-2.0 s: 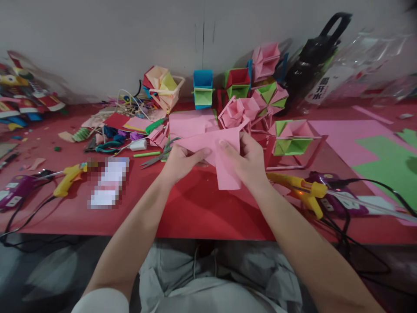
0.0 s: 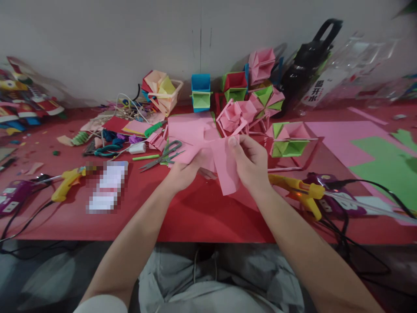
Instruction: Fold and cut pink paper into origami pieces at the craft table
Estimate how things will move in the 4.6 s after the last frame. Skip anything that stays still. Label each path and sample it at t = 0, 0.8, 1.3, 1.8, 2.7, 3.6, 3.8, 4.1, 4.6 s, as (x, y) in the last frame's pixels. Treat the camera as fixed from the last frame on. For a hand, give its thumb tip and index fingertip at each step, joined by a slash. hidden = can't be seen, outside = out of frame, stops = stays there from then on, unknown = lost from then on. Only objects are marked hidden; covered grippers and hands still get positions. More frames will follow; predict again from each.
folded pink paper sheet: (211, 155) (211, 153) (211, 153) (212, 152) (212, 153) (210, 153) (208, 153) (208, 149) (204, 147)
left hand: (212, 152)/(216, 159) (215, 159)/(214, 168) (215, 159)/(214, 168) (216, 158)/(210, 173) (215, 158)/(210, 171) (210, 156)/(206, 168) (208, 155)/(204, 167) (204, 151)/(202, 165) (199, 147)/(197, 160)
right hand: (230, 139)/(228, 150) (230, 138)/(226, 149) (229, 139)/(226, 149) (229, 138)/(227, 150) (227, 139)/(227, 151) (224, 141)/(231, 158) (222, 142)/(234, 161) (221, 144)/(225, 156) (220, 147)/(227, 160)

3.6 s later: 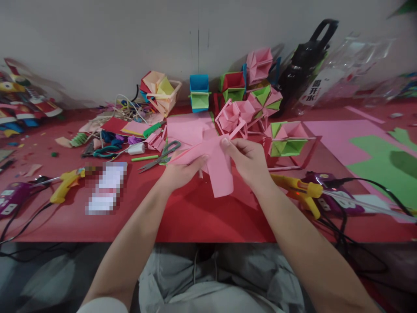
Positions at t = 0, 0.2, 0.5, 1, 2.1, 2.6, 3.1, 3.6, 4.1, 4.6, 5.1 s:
folded pink paper sheet: (208, 153) (207, 153) (206, 150) (203, 147) (191, 135) (195, 138) (202, 157) (197, 154) (205, 154) (202, 178) (201, 196)
left hand: (209, 156)/(205, 168) (207, 155)/(203, 167) (203, 152)/(200, 165) (198, 147)/(196, 160) (180, 136)/(178, 138) (175, 140)/(171, 125) (194, 154)/(202, 157) (184, 148)/(192, 152) (198, 155)/(204, 155) (198, 165)/(198, 169) (201, 163)/(201, 166)
right hand: (223, 141)/(230, 158) (220, 142)/(233, 161) (220, 144)/(224, 156) (218, 147)/(226, 160) (220, 146)/(220, 153) (223, 150)/(221, 153) (211, 158)/(208, 161) (219, 155)/(218, 160) (216, 153)/(209, 155) (218, 148)/(218, 155) (203, 162)/(207, 166)

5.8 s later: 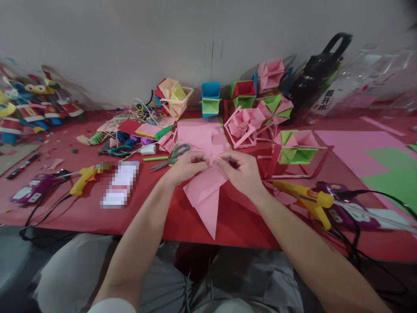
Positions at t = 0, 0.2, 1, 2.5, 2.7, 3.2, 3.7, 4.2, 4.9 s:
folded pink paper sheet: (208, 191) (211, 186) (217, 175) (209, 172) (210, 192) (211, 193) (211, 194) (209, 193) (210, 187)
left hand: (207, 168)/(206, 168) (207, 168)/(205, 169) (197, 168)/(194, 168) (191, 173)/(184, 175) (190, 186)/(183, 186) (203, 173)/(200, 176) (204, 173)/(202, 176) (205, 173)/(202, 176) (204, 170)/(202, 171)
right hand: (216, 159)/(216, 164) (222, 155)/(222, 160) (237, 143)/(235, 148) (223, 165)/(224, 160) (217, 177)/(217, 162) (215, 171)/(213, 171) (217, 176)/(218, 176) (220, 177)/(221, 176) (217, 173)/(211, 175)

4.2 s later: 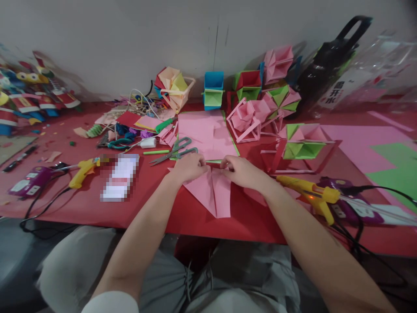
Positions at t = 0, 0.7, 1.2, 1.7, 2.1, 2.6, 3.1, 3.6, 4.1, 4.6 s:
folded pink paper sheet: (211, 188) (211, 182) (213, 172) (211, 172) (211, 172) (211, 173) (210, 174) (209, 174) stops
left hand: (207, 168)/(203, 171) (206, 165)/(204, 165) (202, 150)/(200, 153) (201, 160)/(201, 162) (203, 160)/(201, 163) (203, 160)/(200, 161) (202, 158)/(199, 164) (202, 158)/(199, 164) (201, 158)/(199, 163) (205, 160)/(199, 167)
right hand: (223, 171)/(223, 170) (219, 168)/(213, 169) (223, 159)/(215, 158) (218, 160)/(213, 155) (220, 163)/(218, 163) (221, 166)/(219, 164) (222, 161)/(222, 159) (223, 165)/(220, 162) stops

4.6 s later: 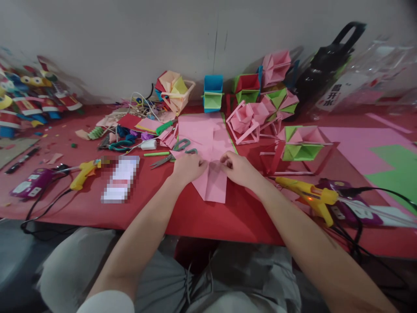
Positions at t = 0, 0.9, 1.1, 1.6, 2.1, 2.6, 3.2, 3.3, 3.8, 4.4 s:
folded pink paper sheet: (208, 178) (208, 174) (209, 174) (209, 172) (208, 172) (207, 158) (206, 158) (205, 157) (205, 157) (201, 151)
right hand: (221, 166)/(222, 165) (223, 168)/(216, 168) (220, 166)/(218, 167) (219, 169)/(222, 171) (219, 172)/(220, 171) (221, 167)/(220, 167) (217, 172)/(221, 169) (218, 174)/(221, 170) (222, 179)/(223, 177) (219, 167)/(220, 168)

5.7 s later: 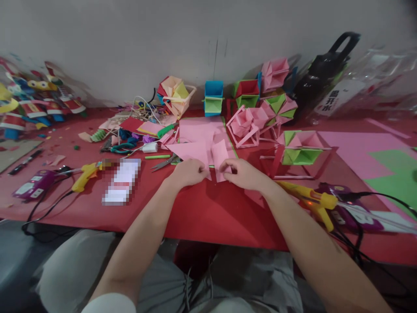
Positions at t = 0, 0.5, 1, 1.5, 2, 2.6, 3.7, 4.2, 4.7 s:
folded pink paper sheet: (194, 152) (197, 158) (196, 158) (206, 146) (198, 186) (191, 197) (191, 202) (188, 202) (186, 193)
pink paper strip: (220, 157) (221, 153) (217, 149) (217, 149) (217, 149) (217, 149) (217, 149) (217, 149) hidden
green-handled scissors: (171, 160) (171, 160) (171, 160) (171, 160) (180, 154) (180, 151) (227, 135) (238, 133) (225, 146)
left hand: (205, 171)/(199, 178) (182, 150)/(181, 144) (184, 155)/(182, 148) (176, 147)/(177, 146) (184, 151)/(183, 150) (187, 155)/(184, 146) (214, 181)/(209, 172) (209, 178)/(207, 177) (203, 167)/(203, 162)
right hand: (226, 175)/(221, 173) (229, 156)/(232, 139) (209, 171)/(211, 164) (225, 163)/(219, 151) (222, 169)/(213, 168) (209, 175)/(206, 173) (232, 150)/(241, 134) (233, 144)/(235, 148) (219, 169)/(221, 159)

